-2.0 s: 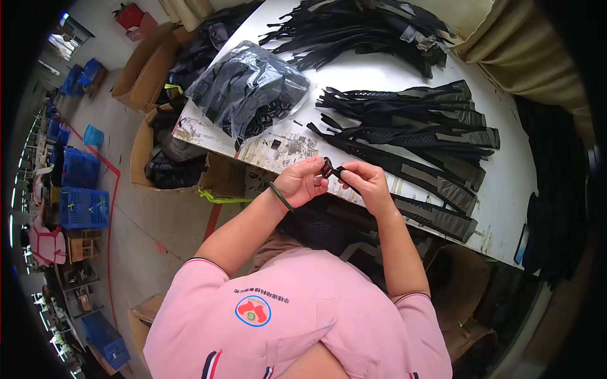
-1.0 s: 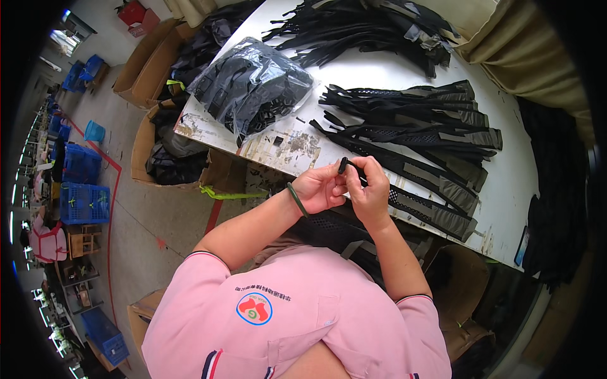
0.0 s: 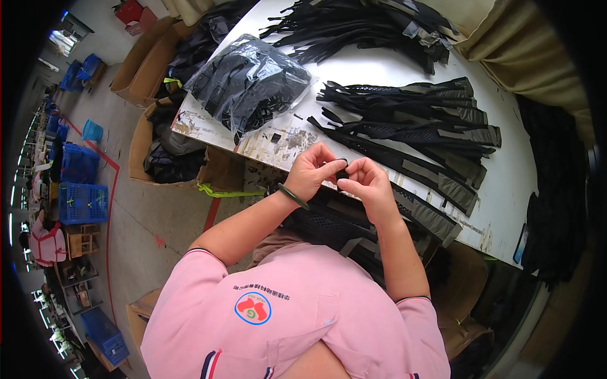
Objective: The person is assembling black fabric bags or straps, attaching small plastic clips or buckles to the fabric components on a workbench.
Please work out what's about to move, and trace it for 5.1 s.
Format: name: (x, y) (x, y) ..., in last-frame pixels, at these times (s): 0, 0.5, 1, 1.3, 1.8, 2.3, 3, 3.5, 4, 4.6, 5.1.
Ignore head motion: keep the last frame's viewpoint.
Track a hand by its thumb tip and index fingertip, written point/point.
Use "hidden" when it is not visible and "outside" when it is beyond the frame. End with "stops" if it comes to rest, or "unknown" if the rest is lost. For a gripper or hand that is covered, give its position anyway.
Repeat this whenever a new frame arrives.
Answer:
black and olive mesh strap: (410, 203) (408, 202) (409, 203) (411, 205) (372, 218) (356, 222) stops
black and olive mesh strap: (404, 163) (404, 163) (404, 163) (404, 163) (404, 163) (406, 166) (412, 199) (416, 200) (415, 200) (412, 208) (413, 209)
small black plastic buckle: (341, 171) (346, 176) (345, 190) (348, 194) (296, 202) hidden hidden hidden hidden hidden hidden
small black plastic buckle: hidden hidden hidden hidden hidden hidden hidden (281, 103) (330, 155) (338, 156) (342, 158)
left hand: (342, 164)/(335, 166) (348, 187)/(346, 176) (342, 196)/(344, 189) (342, 197)/(343, 191) (302, 207)/(293, 204) (339, 158)/(342, 145) (290, 113)/(285, 111) (282, 107)/(280, 103) (328, 157)/(324, 150) (335, 167)/(333, 160) (333, 167)/(335, 161)
right hand: (344, 183)/(350, 174) (349, 175)/(363, 174) (351, 175)/(350, 177) (351, 182)/(349, 182) (373, 208)/(378, 210) (366, 154)/(370, 149) (337, 172)/(336, 166) (338, 165)/(334, 161) (338, 164)/(336, 164) (343, 160)/(341, 162) (347, 162)/(344, 162)

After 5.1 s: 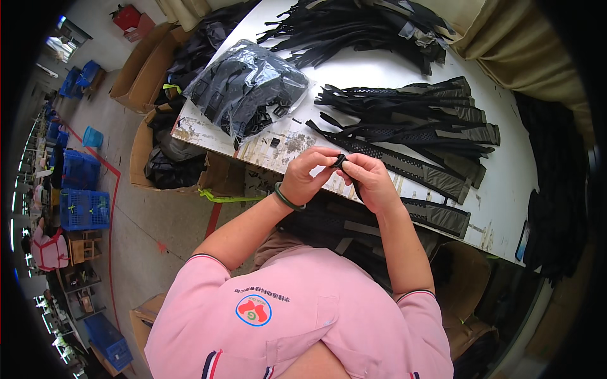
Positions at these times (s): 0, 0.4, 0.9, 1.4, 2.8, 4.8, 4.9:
black and olive mesh strap: (412, 209) (413, 205) (405, 198) (406, 197) (366, 226) stops
black and olive mesh strap: (396, 163) (396, 163) (396, 163) (396, 163) (399, 181) (406, 190) (407, 190)
small black plastic buckle: (340, 161) (340, 159) (343, 167) (345, 176) hidden hidden hidden
left hand: (332, 170)/(333, 164) (330, 159)/(329, 152) (342, 162)/(338, 162) (347, 187)/(347, 175) (319, 161)/(315, 156) (285, 114)/(284, 110) (287, 113)/(286, 109)
right hand: (345, 165)/(342, 165) (342, 176)/(343, 169) (343, 178)/(348, 168) (350, 174)/(360, 169) (392, 198)/(394, 189) (322, 169)/(322, 165) (323, 169)/(323, 166)

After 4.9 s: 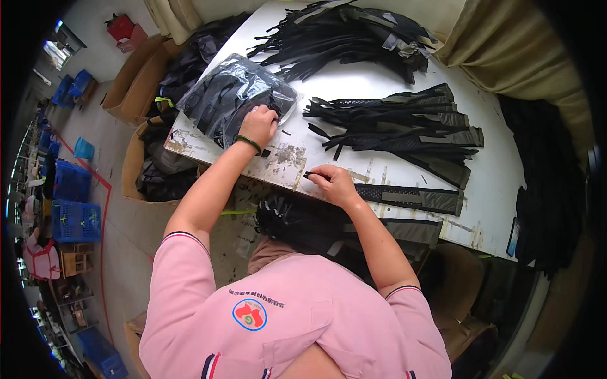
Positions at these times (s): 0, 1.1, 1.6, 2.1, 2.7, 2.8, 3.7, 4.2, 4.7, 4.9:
black and olive mesh strap: (395, 195) (390, 195) (388, 193) (388, 187) (391, 188) (392, 187) (357, 225) stops
black and olive mesh strap: hidden hidden hidden hidden hidden hidden (392, 158) (397, 168) (393, 189) (394, 191)
small black plastic buckle: hidden (321, 171) (326, 172) (335, 176) (334, 190) (332, 194) hidden hidden hidden hidden
left hand: (278, 124)/(276, 120) (315, 165)/(321, 170) (325, 163)/(322, 167) (332, 183)/(331, 175) (331, 196)/(335, 191) (330, 200)/(332, 193) (332, 164)/(332, 151) (337, 180)/(335, 187) (311, 174)/(315, 172) (306, 174)/(314, 163)
right hand: (313, 178)/(313, 175) (329, 177)/(328, 173) (333, 180)/(334, 175) (334, 184)/(347, 178) (339, 176)/(337, 179) (337, 178)/(336, 181) (381, 170)/(407, 152) (365, 182)/(368, 155) (330, 185)/(332, 180) (329, 183)/(331, 179)

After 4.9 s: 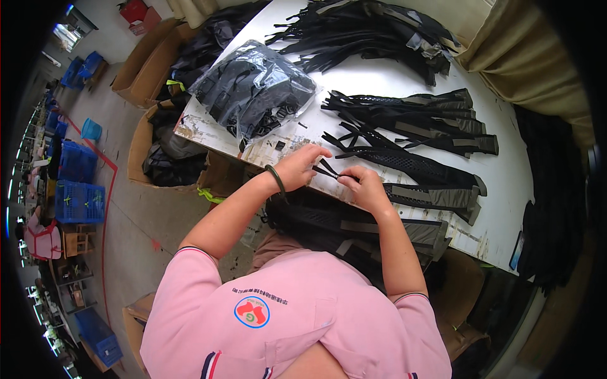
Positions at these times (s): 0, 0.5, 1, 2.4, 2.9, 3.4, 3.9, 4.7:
black and olive mesh strap: (407, 194) (408, 195) (407, 195) (410, 201) (413, 203) (413, 203) (413, 206) (412, 194)
small black plastic buckle: hidden hidden hidden hidden (330, 180) (332, 181) (337, 177) (348, 179)
left hand: (320, 170)/(329, 159) (324, 175)/(329, 168) (326, 172)/(328, 168) (277, 118)/(273, 112) (328, 176)/(336, 170) (329, 176)/(341, 172) (335, 173)/(344, 165) (346, 175)/(343, 174)
right hand: (342, 180)/(344, 176) (345, 180)/(345, 180) (332, 177)/(334, 172) (334, 169)/(332, 168) (342, 188)/(338, 186) (343, 187)/(342, 182) (345, 183)/(344, 178) (349, 187)/(361, 178)

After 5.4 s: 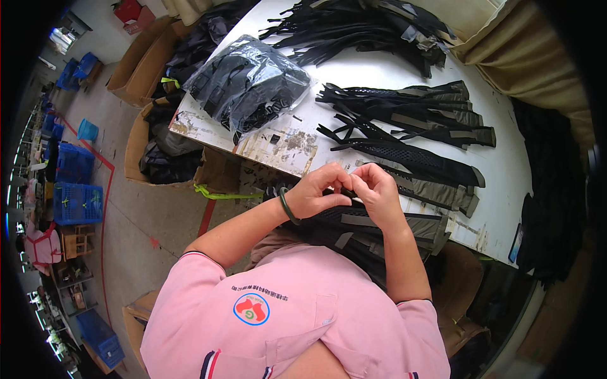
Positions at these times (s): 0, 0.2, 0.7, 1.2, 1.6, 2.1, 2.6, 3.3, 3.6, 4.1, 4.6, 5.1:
black and olive mesh strap: (410, 187) (388, 211) (361, 220) stops
black and olive mesh strap: (409, 157) (409, 157) (415, 159) (401, 182) (402, 182) (400, 187) (401, 188) (405, 194) stops
small black plastic buckle: (347, 192) (322, 211) hidden hidden hidden hidden hidden hidden hidden hidden hidden hidden
small black plastic buckle: hidden hidden hidden hidden hidden hidden hidden (316, 151) (323, 156) (330, 152) (334, 150) (337, 156)
left hand: (345, 203)/(348, 190) (316, 222)/(321, 211) (341, 162)/(346, 145) (323, 158)/(330, 150) (318, 155)/(322, 151) (314, 159)/(317, 150) (271, 113)/(258, 111) (314, 151)/(315, 145) (318, 159)/(321, 150) (323, 160)/(327, 151) (323, 157)/(326, 150) (331, 151)/(333, 152)
right hand: (354, 175)/(353, 176) (374, 171)/(374, 170) (357, 153)/(361, 149) (425, 194)/(420, 180) (386, 175)/(388, 157) (327, 163)/(327, 158) (319, 161)/(320, 156) (323, 158)/(321, 160) (330, 161)/(328, 162) (336, 155)/(332, 157) (338, 156)/(336, 152) (341, 165)/(342, 161)

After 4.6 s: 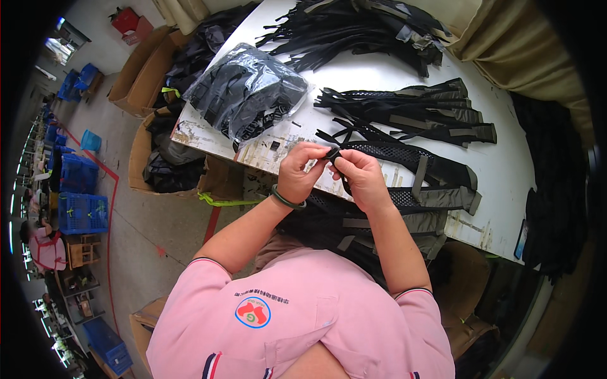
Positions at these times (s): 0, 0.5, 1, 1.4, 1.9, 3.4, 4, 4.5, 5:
black and olive mesh strap: (406, 197) (407, 193) (403, 184) (403, 184) (404, 185) (362, 223) hidden hidden hidden
black and olive mesh strap: (405, 156) (405, 156) (405, 156) (405, 156) (405, 156) (400, 181) (367, 181) (364, 185) (391, 203)
small black plastic buckle: (333, 153) (336, 160) (341, 171) (342, 175) (344, 189) hidden hidden hidden hidden
left hand: (323, 161)/(326, 154) (330, 155)/(332, 156) (338, 166)/(335, 164) (341, 187)/(342, 173) (339, 193)/(345, 190) (332, 143)/(335, 141) (325, 150)/(332, 135) (332, 147)/(327, 144) (336, 156)/(331, 154)
right hand: (338, 159)/(335, 156) (341, 168)/(341, 165) (341, 175)/(354, 168) (354, 166)/(357, 164) (350, 177)/(351, 177) (429, 190)/(426, 181) (354, 156)/(355, 155) (352, 162)/(355, 161) (341, 158)/(338, 154)

